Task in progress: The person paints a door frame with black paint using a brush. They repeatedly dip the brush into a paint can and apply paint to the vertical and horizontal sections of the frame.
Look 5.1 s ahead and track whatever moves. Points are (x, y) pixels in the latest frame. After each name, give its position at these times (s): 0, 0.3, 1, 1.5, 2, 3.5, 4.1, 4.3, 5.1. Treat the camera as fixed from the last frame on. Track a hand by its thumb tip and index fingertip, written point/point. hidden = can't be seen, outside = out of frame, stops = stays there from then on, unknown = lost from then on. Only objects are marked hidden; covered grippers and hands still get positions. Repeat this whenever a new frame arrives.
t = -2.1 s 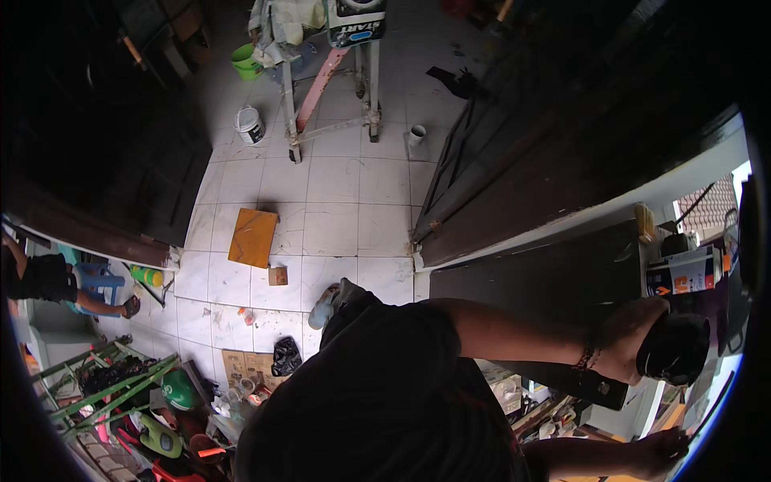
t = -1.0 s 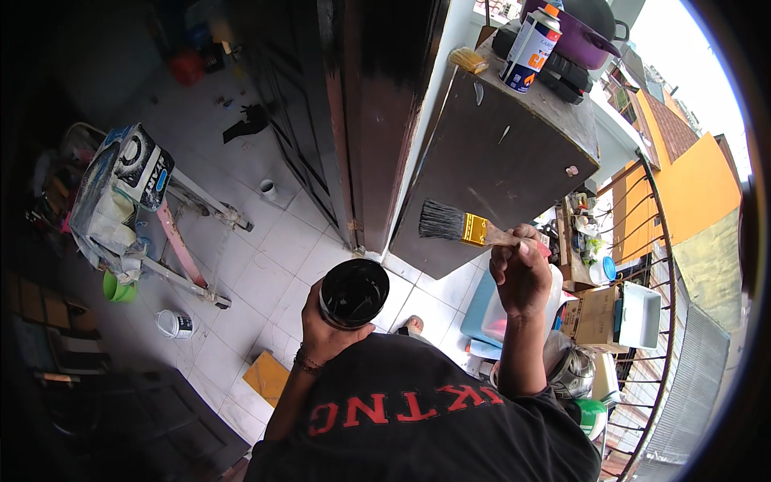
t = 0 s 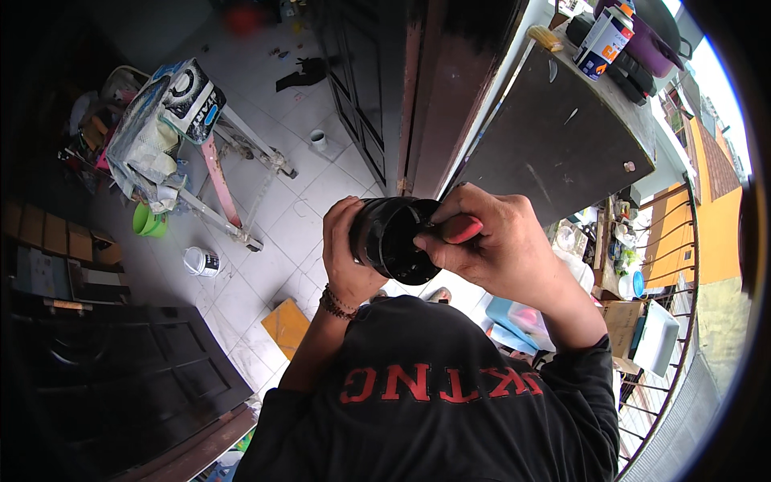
black paint can: (395, 240) (387, 229) (365, 219) (361, 219) (363, 217) (478, 189) (457, 195) (458, 212) (456, 219)
paintbrush with red-tipped handle: (438, 229) (437, 214) (380, 194) (389, 215) (407, 196) (545, 200) (524, 197) (526, 209) (527, 214)
left hand: (403, 246)/(359, 203) (393, 245)/(347, 199) (372, 237)/(325, 194) (368, 238)/(321, 197) (363, 239)/(320, 196) (486, 233)/(487, 187) (460, 237)/(469, 193) (468, 251)/(469, 210) (460, 254)/(471, 219)
right hand: (425, 245)/(445, 224) (421, 231)/(445, 204) (373, 212)/(383, 190) (399, 226)/(379, 215) (413, 207)/(402, 198) (567, 208)/(556, 201) (550, 210)/(537, 200) (551, 219)/(538, 210) (553, 225)/(540, 216)

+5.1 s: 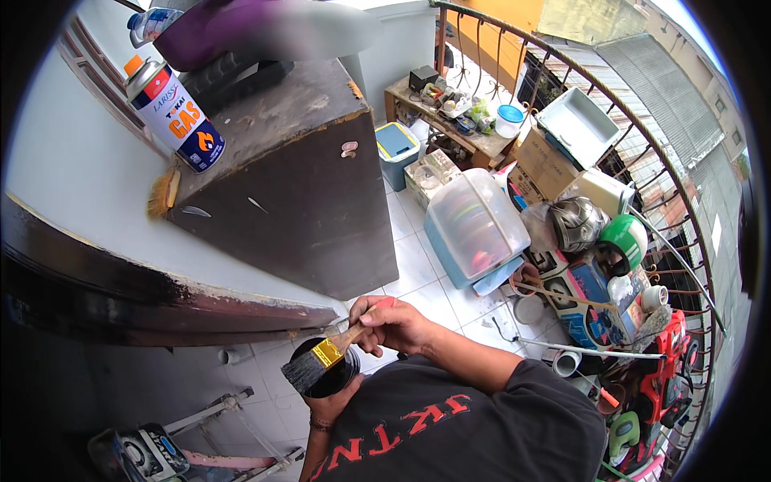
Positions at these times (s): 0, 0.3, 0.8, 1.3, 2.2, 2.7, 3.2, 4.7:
black paint can: (325, 368) (325, 367) (322, 365) (320, 366) (324, 359) (303, 397) (297, 404) (303, 401)
paintbrush with red-tipped handle: (336, 346) (337, 341) (332, 336) (331, 335) (332, 324) (238, 290) (226, 279) (235, 294)
left hand: (361, 378)/(332, 352) (361, 376)/(334, 353) (356, 373)/(328, 350) (361, 377)/(326, 350) (359, 366)/(320, 344) (341, 395)/(311, 380) stops
right hand: (365, 315)/(350, 320) (364, 310)/(349, 315) (359, 306)/(345, 312) (357, 305)/(343, 311) (355, 294)/(343, 297) (264, 278)/(257, 275) (251, 272)/(247, 266) (253, 285)/(254, 285)

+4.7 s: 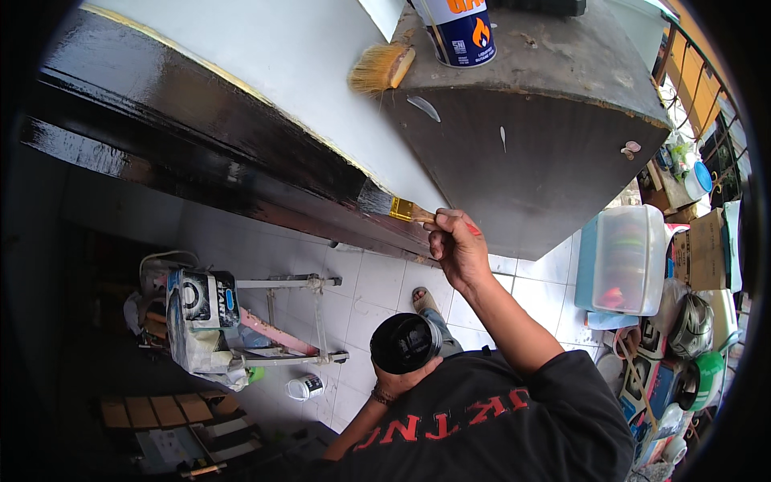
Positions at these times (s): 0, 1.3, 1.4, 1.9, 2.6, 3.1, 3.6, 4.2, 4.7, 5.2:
paintbrush with red-tipped handle: (412, 212) (363, 167) (364, 179) (420, 205) (408, 211) (407, 205) (420, 202) (431, 204) (420, 210) (445, 210)
right hand: (439, 215)/(436, 212) (393, 181)/(399, 168) (389, 193)/(393, 179) (449, 217)/(453, 209) (428, 220)/(428, 213) (429, 210)/(436, 208) (447, 204)/(453, 207) (458, 200)/(467, 216) (441, 206)/(450, 218) (470, 210)/(476, 223)

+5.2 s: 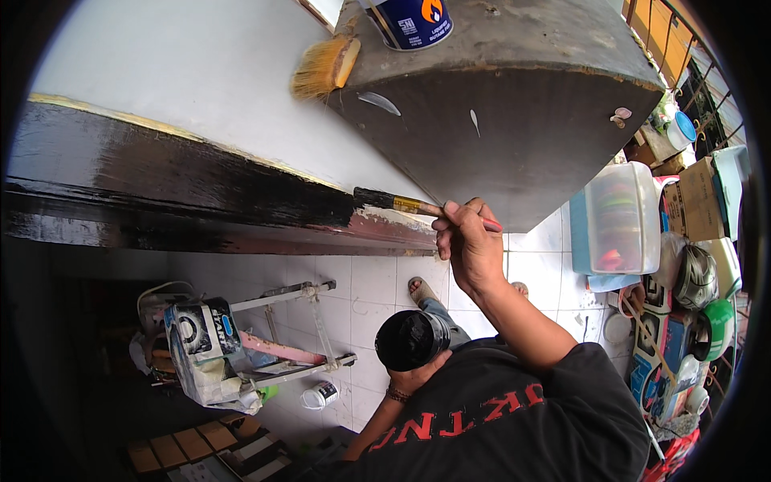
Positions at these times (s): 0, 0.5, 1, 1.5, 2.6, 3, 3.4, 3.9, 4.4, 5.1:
paintbrush with red-tipped handle: (422, 208) (403, 214) (429, 216) (408, 217) (413, 231) (455, 233) (403, 221) (389, 216) (413, 231) (373, 199)
left hand: (450, 355)/(430, 327) (448, 355)/(433, 332) (451, 354)/(438, 333) (446, 356)/(430, 331) (447, 363)/(437, 343) (447, 357)/(438, 339) (447, 358)/(439, 338) (447, 362)/(434, 340) (448, 359)/(439, 339) (453, 358)/(439, 332)
right hand: (449, 204)/(457, 216) (422, 208)/(431, 218) (451, 212)/(458, 222) (427, 211)/(433, 221) (429, 232)/(434, 229) (462, 230)/(469, 229) (398, 219)/(406, 216) (417, 220)/(423, 214) (418, 229)/(424, 227) (406, 207)/(416, 197)

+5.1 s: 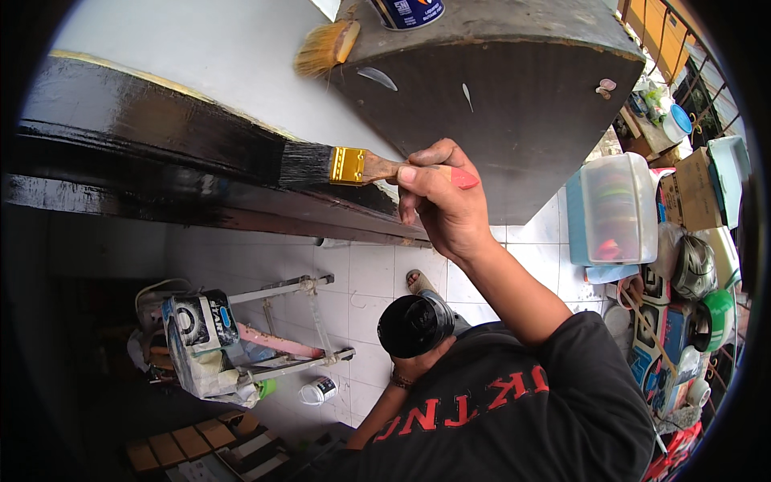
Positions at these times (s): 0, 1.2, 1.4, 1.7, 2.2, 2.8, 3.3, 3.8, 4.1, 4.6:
black paint can: (414, 325) (407, 331) (405, 336) (406, 327) (415, 300) (396, 330) (373, 405) (384, 448) (378, 456) (367, 456)
paintbrush with red-tipped handle: (371, 167) (366, 224) (367, 242) (426, 241) (498, 269) (439, 349) outside outside outside outside
left hand: (453, 342)/(438, 315) (447, 343)/(429, 320) (447, 346)/(420, 322) (446, 338)/(405, 314) (448, 316)/(398, 295) (435, 345)/(376, 327) (404, 415)/(340, 411) (407, 444)/(343, 453) (399, 448)/(343, 464) (398, 455)/(349, 468)
right hand: (404, 174)/(413, 167) (389, 256)/(396, 250) (391, 274)/(393, 272) (442, 263)/(453, 249) (537, 270)/(545, 237) (480, 339)/(490, 300) outside outside outside outside

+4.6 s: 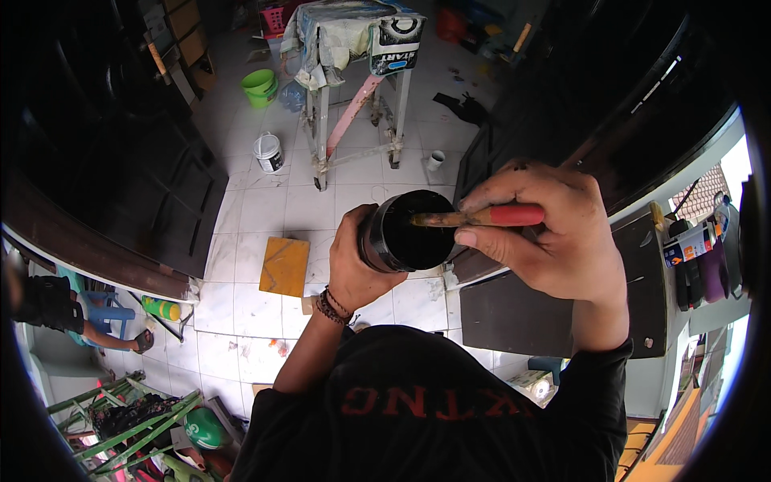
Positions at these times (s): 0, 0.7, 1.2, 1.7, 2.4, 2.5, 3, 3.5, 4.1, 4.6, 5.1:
black paint can: (408, 231) (388, 243) (381, 259) (374, 260) (379, 257) (377, 256) (360, 252) (396, 274) (447, 296) (500, 309) (507, 287)
paintbrush with red-tipped handle: (464, 218) (427, 227) (414, 274) (396, 257) (398, 246) (393, 241) (411, 229) (467, 264) (515, 272) (559, 294) (566, 288)
left hand: (408, 268)/(372, 207) (386, 281)/(355, 225) (373, 276)/(339, 227) (364, 270)/(332, 229) (369, 272)/(333, 230) (368, 273)/(331, 230) (361, 283)/(322, 237) (400, 309)/(369, 256) (444, 331)/(423, 276) (490, 344)/(477, 289) (493, 322)/(483, 264)
right hand: (460, 243)/(473, 206) (428, 243)/(437, 219) (434, 292)/(432, 277) (407, 261)/(410, 245) (393, 234)/(407, 222) (389, 235)/(403, 224) (447, 201)/(461, 204) (484, 263)/(451, 238) (536, 278)/(521, 266) (572, 299)/(566, 293) (574, 299)/(568, 287)

